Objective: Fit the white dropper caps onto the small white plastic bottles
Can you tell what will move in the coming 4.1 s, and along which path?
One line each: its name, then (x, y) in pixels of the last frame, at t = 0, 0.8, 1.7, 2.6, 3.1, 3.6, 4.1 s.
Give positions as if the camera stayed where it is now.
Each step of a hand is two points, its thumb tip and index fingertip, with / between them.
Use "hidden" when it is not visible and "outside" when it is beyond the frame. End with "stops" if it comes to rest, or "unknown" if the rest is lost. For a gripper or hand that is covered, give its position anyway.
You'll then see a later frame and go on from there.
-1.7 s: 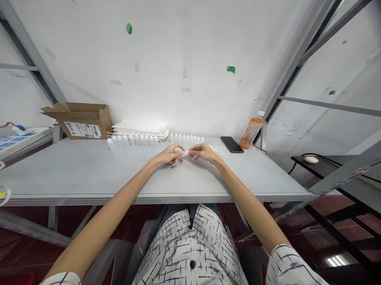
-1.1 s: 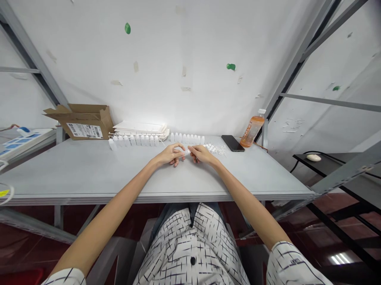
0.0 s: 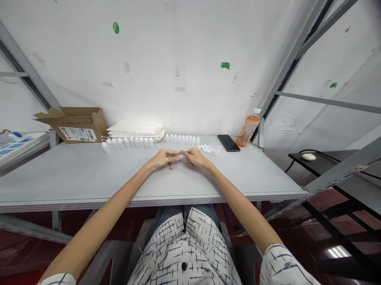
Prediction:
small white plastic bottle: (177, 157) (177, 157) (177, 158) (176, 157) (181, 153) stops
white dropper cap: (182, 155) (181, 156) (181, 156) (180, 155) (184, 151) (184, 152) (186, 148)
left hand: (182, 159)/(183, 155) (181, 157)/(182, 157) (181, 160)/(182, 156) (181, 157)/(182, 153) (182, 154)/(185, 150) (183, 152)/(181, 154) (183, 150)/(183, 148)
right hand: (178, 150)/(189, 160) (182, 154)/(183, 159) (181, 152)/(185, 161) (180, 149)/(183, 157) (182, 144)/(190, 154) (184, 146)/(187, 153) (190, 138)/(188, 149)

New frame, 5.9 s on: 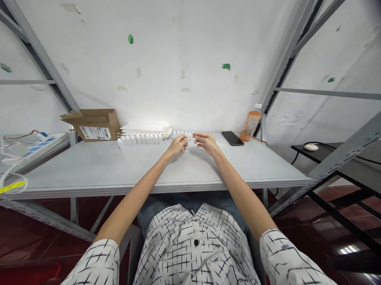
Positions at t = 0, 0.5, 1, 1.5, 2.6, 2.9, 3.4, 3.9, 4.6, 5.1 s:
white dropper cap: (192, 139) (192, 139) (192, 139) (192, 140) (191, 141) (190, 143) (190, 144) (186, 139) stops
right hand: (193, 137)/(193, 135) (193, 138)/(193, 136) (194, 136)/(193, 135) (192, 137)/(194, 137) (192, 142)/(192, 139) (192, 145)/(191, 141) (191, 144)/(191, 141) (190, 142)/(192, 142) (190, 142)/(192, 142) (193, 139)/(193, 141)

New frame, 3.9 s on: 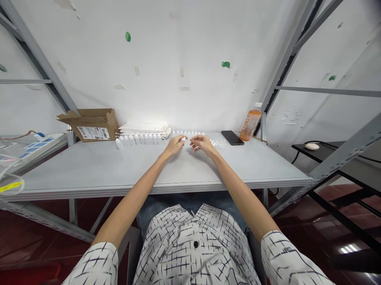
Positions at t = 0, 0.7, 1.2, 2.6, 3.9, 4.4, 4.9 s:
small white plastic bottle: (183, 141) (182, 141) (181, 141) (126, 134) (118, 145) stops
white dropper cap: (185, 139) (185, 139) (184, 140) (130, 132) (120, 141) stops
left hand: (183, 142)/(188, 140) (188, 142)/(186, 138) (184, 143)/(185, 140) (133, 133)/(130, 132) (123, 145)/(120, 145) (124, 142)/(119, 139) (123, 141)/(118, 139)
right hand: (189, 142)/(192, 141) (190, 141)/(191, 142) (192, 139)/(192, 140) (192, 142)/(191, 145) (191, 146)/(190, 148) stops

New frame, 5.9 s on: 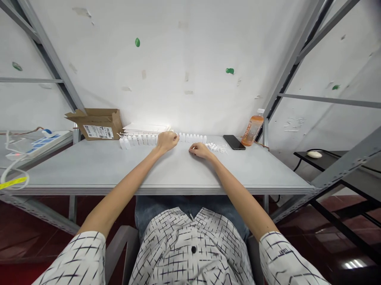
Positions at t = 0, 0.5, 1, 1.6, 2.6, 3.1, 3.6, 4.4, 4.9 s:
small white plastic bottle: (179, 137) (179, 137) (178, 136) (179, 137) (180, 147) stops
translucent dropper tip: hidden hidden hidden hidden (227, 145) (187, 140) (187, 145) stops
left hand: (178, 136)/(174, 142) (175, 134)/(178, 128) (173, 137)/(175, 135) (185, 135)/(180, 138) (187, 148)/(181, 145) (188, 150)/(182, 153) (189, 150)/(183, 154) (189, 147)/(184, 150) (188, 150)/(186, 150)
right hand: (191, 151)/(189, 152) (192, 150)/(190, 152) (193, 150)/(191, 152) (211, 133)/(208, 134) (229, 142)/(228, 141) (188, 139)/(187, 141) (188, 144)/(187, 146) (186, 144)/(187, 144) (187, 148)/(188, 148)

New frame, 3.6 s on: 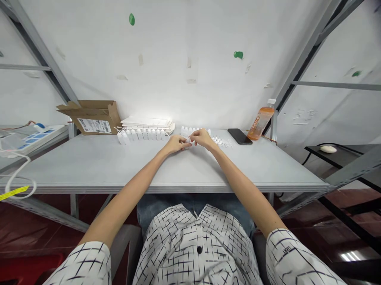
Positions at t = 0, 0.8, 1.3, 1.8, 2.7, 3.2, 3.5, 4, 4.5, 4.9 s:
left hand: (193, 145)/(186, 149) (192, 141)/(187, 145) (192, 145)/(189, 145) (191, 145)/(189, 144) (193, 138)/(190, 141) (190, 142)/(189, 138) (189, 143)/(189, 138) (188, 143)/(191, 141) (190, 137)/(190, 138) (191, 139)/(189, 136)

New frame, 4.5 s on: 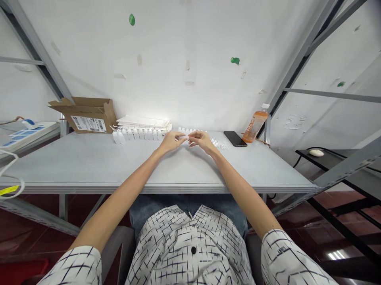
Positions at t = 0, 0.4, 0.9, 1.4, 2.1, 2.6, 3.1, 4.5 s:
white dropper cap: hidden hidden hidden hidden (208, 141) (208, 140) (206, 139) (189, 143)
left hand: (187, 138)/(186, 139) (187, 140)/(186, 137) (187, 143)/(185, 139) (188, 143)/(187, 137) (184, 138)/(181, 134) (186, 140)/(181, 136) (188, 145)/(183, 139) (191, 150)/(184, 142)
right hand: (186, 138)/(189, 137) (186, 139)/(188, 137) (185, 141)/(188, 140) (187, 138)/(188, 136) (217, 135)/(215, 133) (209, 138)/(207, 138) (207, 138)/(205, 138) (188, 142)/(189, 140)

